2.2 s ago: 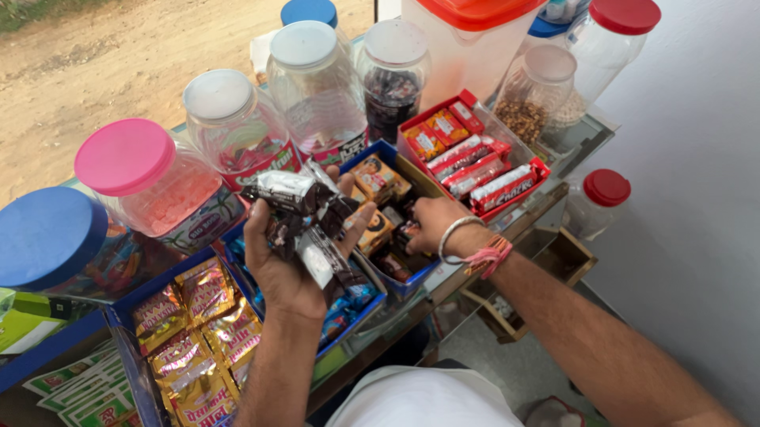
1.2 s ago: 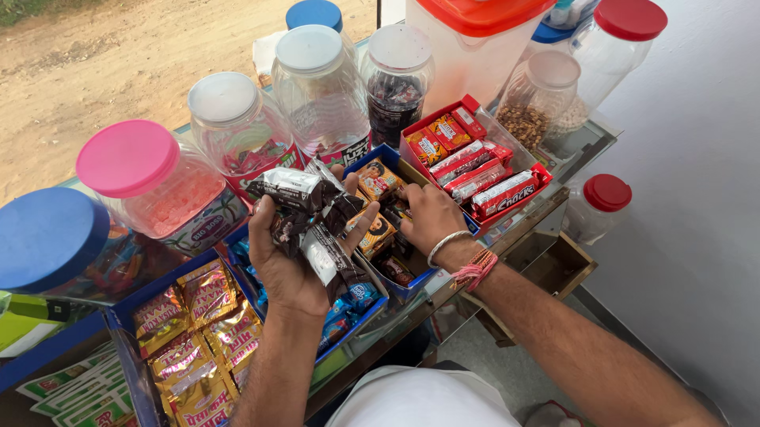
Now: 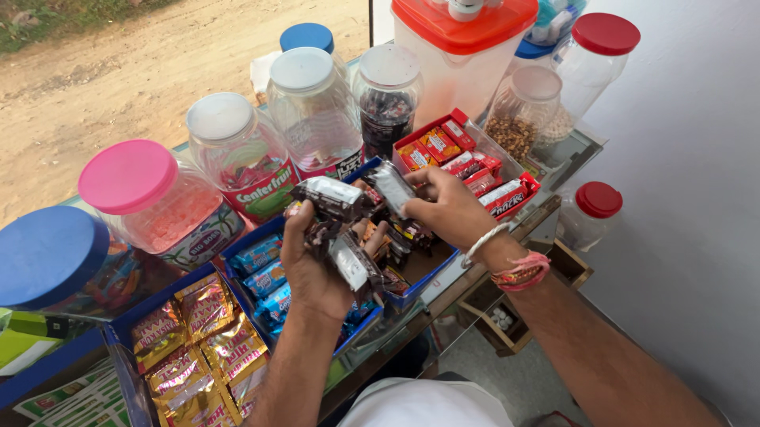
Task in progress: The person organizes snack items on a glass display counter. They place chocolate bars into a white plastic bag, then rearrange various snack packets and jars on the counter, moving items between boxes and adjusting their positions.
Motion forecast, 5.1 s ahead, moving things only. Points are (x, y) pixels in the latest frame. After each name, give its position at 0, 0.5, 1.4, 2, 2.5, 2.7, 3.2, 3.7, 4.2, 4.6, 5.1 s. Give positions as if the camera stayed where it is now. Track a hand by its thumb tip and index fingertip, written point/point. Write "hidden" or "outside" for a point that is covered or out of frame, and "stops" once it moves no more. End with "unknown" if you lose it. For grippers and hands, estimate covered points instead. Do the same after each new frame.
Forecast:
bunch of brown and silver chocolate packets: (342, 231) (321, 229) (322, 229) (313, 233) (310, 229) (320, 231) (353, 244) (342, 250) (348, 249) (388, 239) (398, 205)
brown and silver chocolate packet: (393, 190) (408, 205) (408, 217) (402, 223) (403, 221) (403, 219) hidden hidden hidden hidden hidden
brown and silver chocolate packet: hidden hidden hidden hidden hidden hidden (378, 200) (397, 211) (389, 218) hidden hidden
left hand: (303, 204)/(335, 189) (283, 207)/(328, 180) (283, 204)/(336, 183) (275, 209)/(316, 188) (272, 206)/(313, 187) (283, 206)/(314, 195) (353, 207)/(368, 214) (335, 204)/(349, 220) (351, 215)/(362, 219) (413, 214)/(409, 214) (421, 244)/(400, 213)
right hand: (402, 207)/(402, 181) (430, 214)/(420, 193) (421, 219)/(411, 213) (412, 222)/(401, 214) (427, 232)/(409, 213) (419, 221)/(403, 211) (376, 225)/(364, 190) (405, 200)/(409, 202) (400, 209)/(408, 206) (399, 196)/(400, 190) (407, 206)/(414, 178)

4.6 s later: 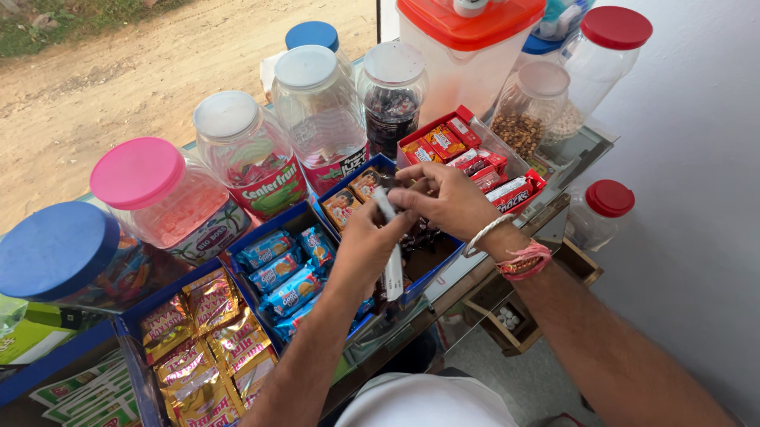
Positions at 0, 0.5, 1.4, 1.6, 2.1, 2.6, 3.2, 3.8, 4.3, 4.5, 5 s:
bunch of brown and silver chocolate packets: (389, 237) (400, 204) (411, 218) (410, 216) (404, 216) hidden hidden hidden hidden hidden hidden
brown and silver chocolate packet: hidden hidden hidden hidden hidden (375, 271) (348, 239) (351, 234) (398, 238) (401, 255) (390, 267)
left hand: (414, 212)/(411, 213) (423, 243)/(402, 211) (412, 240)/(404, 200) (409, 238)/(403, 207) (411, 241)/(398, 233) (411, 230)/(400, 223) (350, 177)/(349, 174) (343, 171)/(345, 168) (356, 182)/(358, 180) (353, 197)/(354, 195) (364, 206)/(359, 203)
right hand: (400, 195)/(401, 188) (409, 204)/(416, 177) (440, 231)/(408, 185) (432, 221)/(407, 185) (431, 222)/(399, 187) (428, 213)/(403, 186) (405, 245)/(385, 209) (409, 209)/(392, 190) (399, 254)/(403, 223) (403, 267)/(412, 242) (380, 262)/(391, 234)

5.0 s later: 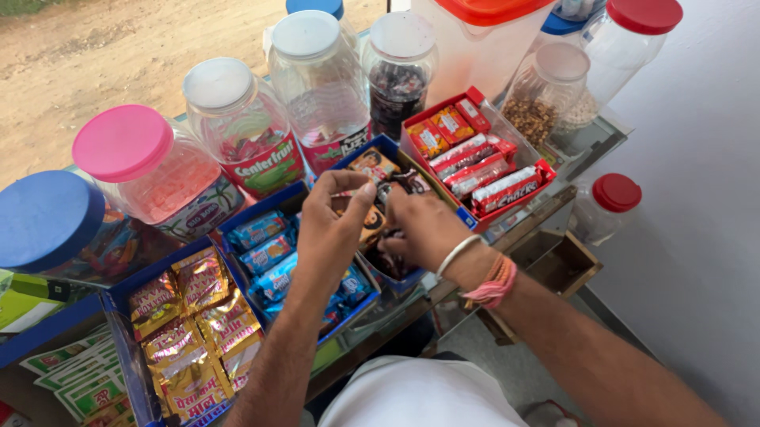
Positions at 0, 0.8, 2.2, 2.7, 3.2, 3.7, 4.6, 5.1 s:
left hand: (369, 187)/(365, 182) (382, 210)/(375, 198) (380, 230)/(373, 209) (425, 240)/(415, 177) (458, 257)/(420, 179) (452, 249)/(460, 233) (497, 236)/(494, 209) (492, 229)/(492, 199)
right hand: (382, 245)/(395, 217) (388, 259)/(394, 237) (405, 216)/(390, 184) (445, 191)/(436, 169) (455, 241)/(455, 201) (554, 170)/(560, 152) (523, 147)/(521, 136) (525, 148)/(531, 129)

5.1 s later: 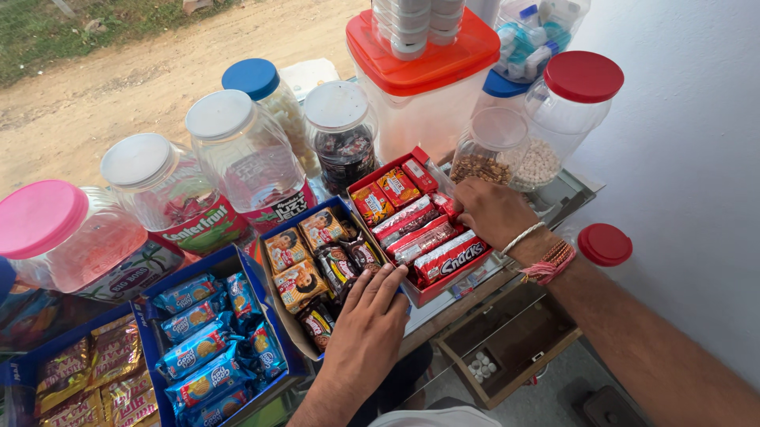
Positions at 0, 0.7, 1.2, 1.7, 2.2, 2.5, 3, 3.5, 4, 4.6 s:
red and white biscuit packet: (405, 221) (405, 221) (405, 221) (424, 204) (420, 200) (429, 197) (403, 184) (417, 206) (415, 208) (422, 211)
left hand: (403, 318)/(404, 285) (414, 314)/(406, 287) (419, 243)/(410, 232) (419, 224)/(403, 197) (418, 218)/(402, 196) (417, 214)/(407, 201) (401, 193)/(388, 184) (414, 217)/(403, 196) (414, 224)/(404, 198) (414, 229)/(406, 215)
right hand: (457, 221)/(462, 203) (461, 222)/(459, 215) (459, 222)/(461, 211) (457, 222)/(459, 204) (457, 217)/(461, 205) (464, 217)/(461, 206) (457, 231)/(452, 210) (446, 227)/(434, 219) (441, 212)/(434, 204) (442, 267)/(424, 261)

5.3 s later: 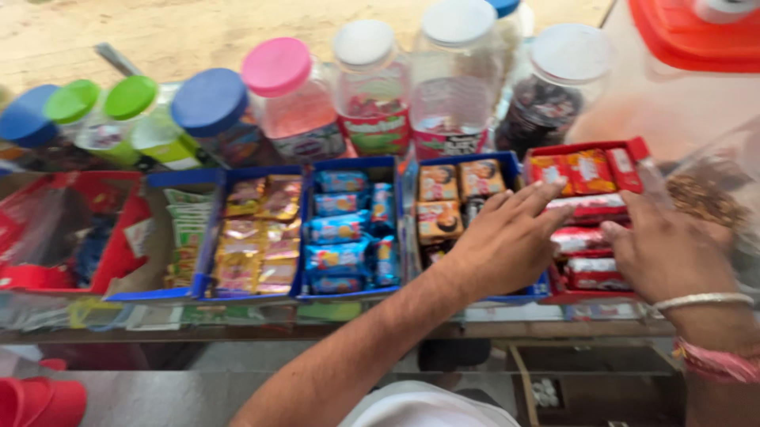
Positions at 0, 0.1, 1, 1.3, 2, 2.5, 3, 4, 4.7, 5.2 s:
red and white biscuit packet: (588, 208) (588, 208) (588, 208) (588, 208) (588, 208) (588, 208) (588, 208) (623, 198) (640, 202) (663, 201)
red and white biscuit packet: (582, 241) (582, 241) (582, 241) (582, 241) (582, 241) (582, 241) (626, 234) (627, 231) (640, 237) (640, 237)
red Snacks biscuit packet: (596, 273) (596, 273) (596, 273) (596, 273) (629, 269) (625, 258) (627, 265) stops
left hand: (548, 245)/(568, 208) (519, 249)/(531, 209) (374, 282)/(385, 238) (552, 282)/(566, 246) (609, 280)/(596, 252) (618, 235)/(603, 233) (620, 220)/(606, 219) (609, 226)/(646, 191) (598, 219)/(622, 185) (627, 214)/(634, 175)
right hand: (605, 225)/(628, 190) (576, 224)/(601, 184) (434, 281)/(482, 236) (658, 296)/(714, 261) (698, 269)/(713, 253) (687, 235)/(683, 252) (707, 217)/(701, 200) (685, 232)/(696, 221) (690, 228)/(691, 223) (678, 242)/(681, 240)

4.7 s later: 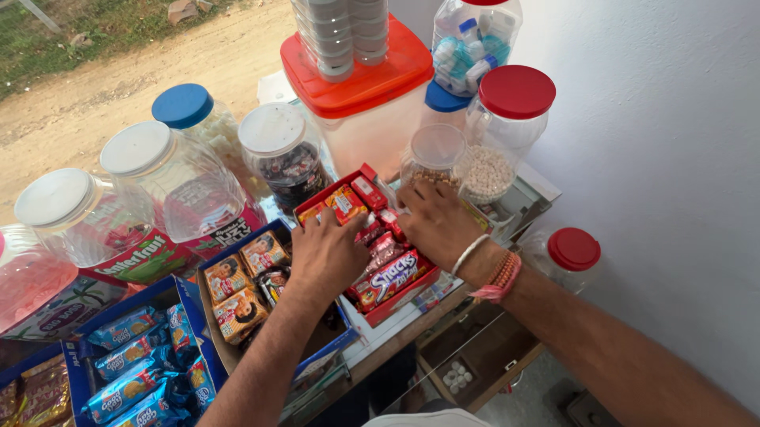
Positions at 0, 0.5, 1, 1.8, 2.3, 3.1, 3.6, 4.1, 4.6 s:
red and white biscuit packet: (369, 228) (368, 227) (348, 241) stops
red-lidded jar of white candies: (501, 133) (501, 133) (501, 133) (501, 139) (527, 133) (517, 133) stops
small clear jar of peanuts: (432, 164) (432, 164) (432, 164) (443, 189) (466, 182) (450, 177) stops
red-lidded jar of small blue and white bottles: (473, 45) (473, 45) (473, 45) (473, 45) (473, 45) (473, 45) (473, 45) (460, 40) (454, 37)
left hand: (358, 251)/(362, 215) (372, 238)/(364, 204) (389, 274)/(363, 223) (470, 170)/(435, 127) (509, 149)/(446, 119) (358, 124)/(308, 95) (356, 137)/(310, 106) (345, 126)/(303, 102) (436, 158)/(417, 126)
right hand: (411, 229)/(413, 224) (416, 240)/(420, 236) (405, 255)/(411, 244) (490, 131)/(522, 65) (508, 114)/(555, 61) (417, 87)/(445, 45) (449, 44)/(462, 1) (441, 18)/outside (507, 56)/(501, 59)

